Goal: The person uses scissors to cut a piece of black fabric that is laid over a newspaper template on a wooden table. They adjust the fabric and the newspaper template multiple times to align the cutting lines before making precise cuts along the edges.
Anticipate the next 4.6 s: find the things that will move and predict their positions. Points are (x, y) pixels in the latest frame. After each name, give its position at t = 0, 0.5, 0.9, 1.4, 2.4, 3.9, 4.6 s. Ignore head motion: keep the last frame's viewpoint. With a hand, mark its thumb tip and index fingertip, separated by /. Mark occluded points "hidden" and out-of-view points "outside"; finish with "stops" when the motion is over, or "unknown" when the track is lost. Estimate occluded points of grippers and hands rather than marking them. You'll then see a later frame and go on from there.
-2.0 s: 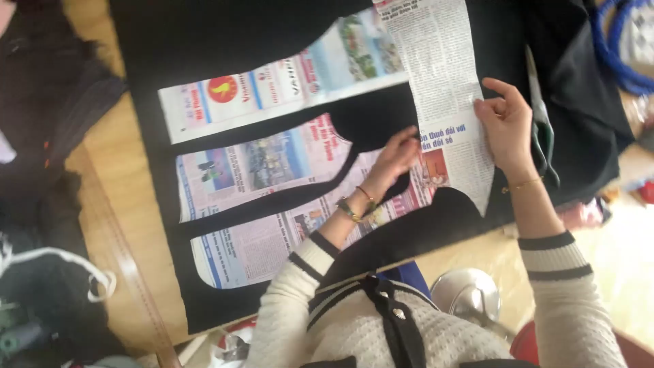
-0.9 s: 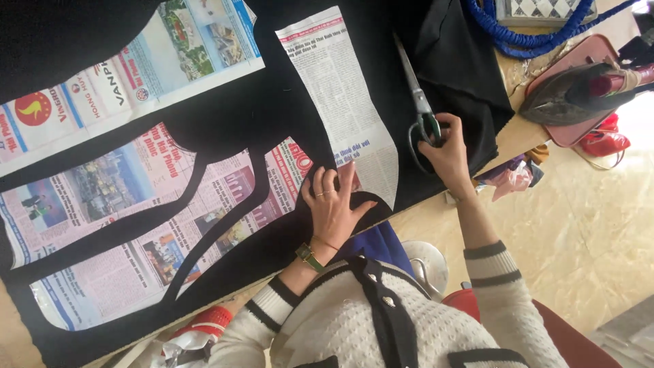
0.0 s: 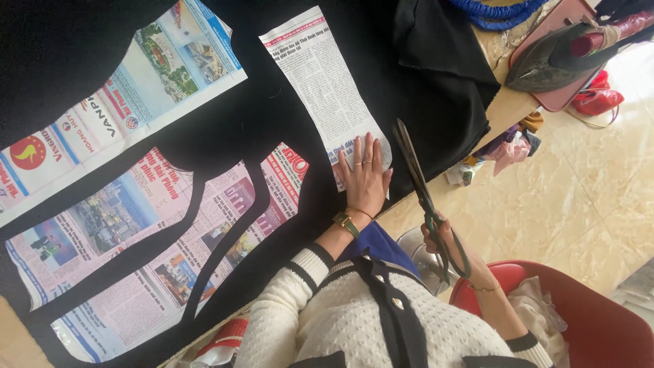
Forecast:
newspaper pattern piece with red star on one side: (335, 106) (349, 115) stops
large green-handled scissors: (425, 199) (416, 208) (410, 199) (408, 202) (407, 199) (404, 197) (435, 209)
left hand: (392, 167)/(381, 140) (382, 183)/(381, 161) (380, 182)/(381, 160) (380, 183)/(381, 161) (381, 184)/(381, 161) (382, 184)/(382, 159) (404, 215)/(385, 166)
right hand: (442, 221)/(420, 217) (436, 224)/(412, 227) (415, 212)/(403, 211) (412, 214)/(402, 203) (407, 215)/(400, 204) (401, 210)/(396, 203) (439, 220)/(423, 236)

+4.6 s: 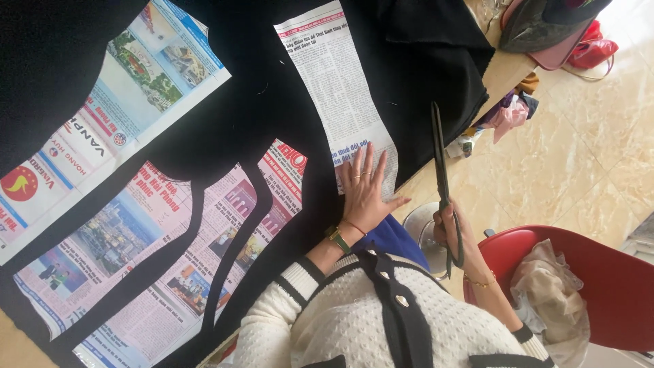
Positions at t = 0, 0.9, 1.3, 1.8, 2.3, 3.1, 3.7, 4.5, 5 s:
newspaper pattern piece with red star on one side: (343, 101) (312, 130) (269, 135) (273, 135) (287, 138) (383, 152) (356, 101) (334, 100) (333, 44)
large green-handled scissors: (443, 189) (423, 111) (410, 79) stops
left hand: (412, 198)/(386, 150) (269, 162)/(269, 151) (212, 173)/(223, 164) (218, 167)/(229, 161) (258, 170)/(280, 173) (263, 140)/(272, 132) (364, 216)/(358, 191) (224, 57)/(236, 52) (357, 118)/(349, 90)
right hand: (449, 199)/(433, 217) (417, 144)/(435, 112) (407, 117)/(425, 80) (416, 114)/(430, 74) (413, 115)/(425, 74) (408, 129)/(411, 130) (372, 77)/(361, 66) (404, 131)/(394, 130) (423, 95)/(415, 82)

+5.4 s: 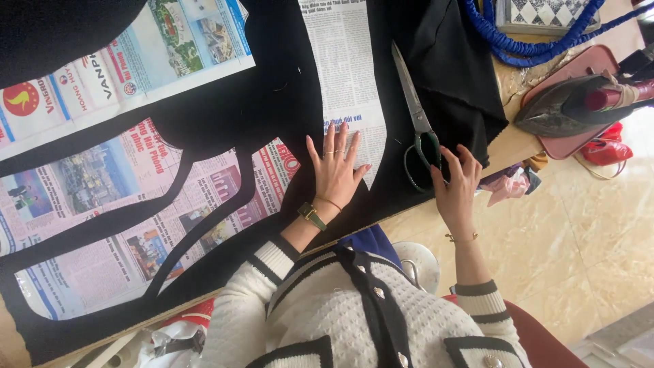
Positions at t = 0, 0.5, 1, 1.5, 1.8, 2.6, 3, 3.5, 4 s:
newspaper pattern piece with red star on one side: (346, 77) (344, 79) (345, 84) (350, 104) stops
large green-handled scissors: (419, 119) (419, 119) (420, 121) (428, 210) (411, 242) (402, 228) stops
left hand: (370, 163)/(359, 132) (390, 182)/(375, 143) (388, 181)/(376, 147) (396, 206)/(389, 167) (393, 192)/(398, 168) stops
right hand: (434, 166)/(442, 148) (419, 165)/(431, 140) (420, 167)/(434, 137) (427, 242)/(422, 219) (426, 264)/(404, 241) (410, 246)/(392, 233) stops

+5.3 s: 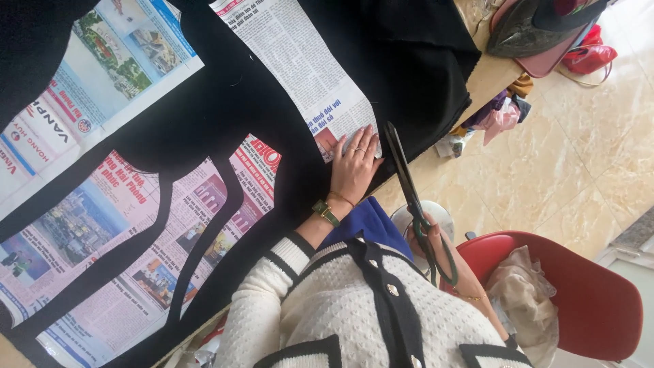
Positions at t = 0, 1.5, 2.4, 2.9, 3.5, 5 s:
newspaper pattern piece with red star on one side: (304, 78) (308, 72) (308, 74) (308, 70) (288, 90) (79, 260)
large green-handled scissors: (415, 206) (400, 181) (409, 173) (417, 166) (373, 86) hidden
left hand: (385, 159)/(378, 134) (370, 150)/(379, 138) (370, 149)/(377, 139) (371, 149)/(378, 139) (294, 158)/(289, 151) (28, 342)/(43, 306)
right hand: (433, 216)/(409, 203) (405, 196)/(393, 188) (418, 190)/(408, 180) (427, 186)/(419, 174) (380, 108)/(399, 74) (79, 254)/(56, 265)

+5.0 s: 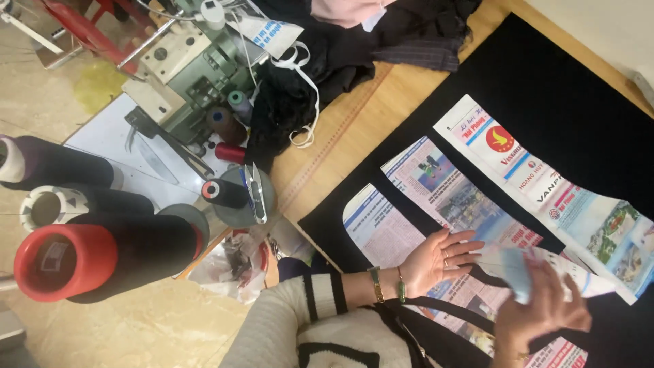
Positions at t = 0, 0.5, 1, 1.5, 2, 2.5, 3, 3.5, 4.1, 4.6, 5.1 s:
newspaper pattern piece with red star on one side: (531, 270) (535, 279) (538, 289) (510, 252) (543, 199) (595, 104) (572, 122) (562, 120) (571, 119) stops
left hand: (448, 231)/(476, 237) (479, 259)/(484, 252) (445, 220)/(437, 224) (440, 171)/(439, 173) (474, 114)/(474, 120) (538, 16)/(530, 48) (512, 84)/(512, 85) (493, 77)/(500, 54) (514, 123)/(524, 94) (527, 145)/(545, 117) (514, 125)/(538, 116)

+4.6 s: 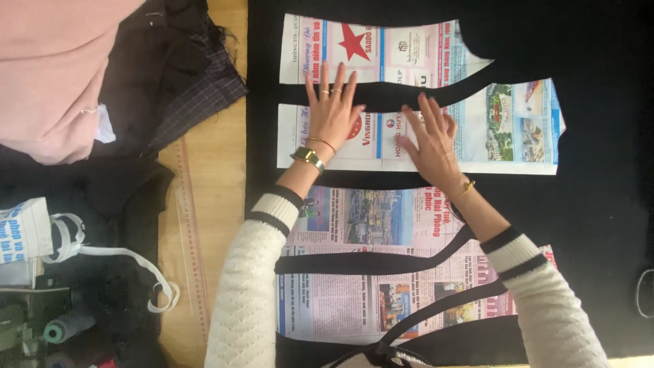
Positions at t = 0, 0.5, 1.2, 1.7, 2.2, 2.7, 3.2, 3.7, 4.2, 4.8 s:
newspaper pattern piece with red star on one side: (382, 54) (382, 51) (551, 232) (625, 280) (629, 300) (616, 292) outside (636, 363) (486, 237) (484, 131)
left hand: (365, 107)/(359, 71) (343, 84)/(354, 63) (560, 143)/(601, 134) (619, 310)/(644, 291) (621, 330)/(628, 301) outside/(621, 358) outside (547, 367)/(538, 310) (414, 315)/(384, 255) (380, 196)/(380, 181)
right hand: (400, 134)/(405, 107) (418, 71)/(400, 53) (603, 257)/(600, 237) (623, 329)/(640, 314) outside outside outside outside (559, 241)/(524, 184) (603, 68)/(603, 44)

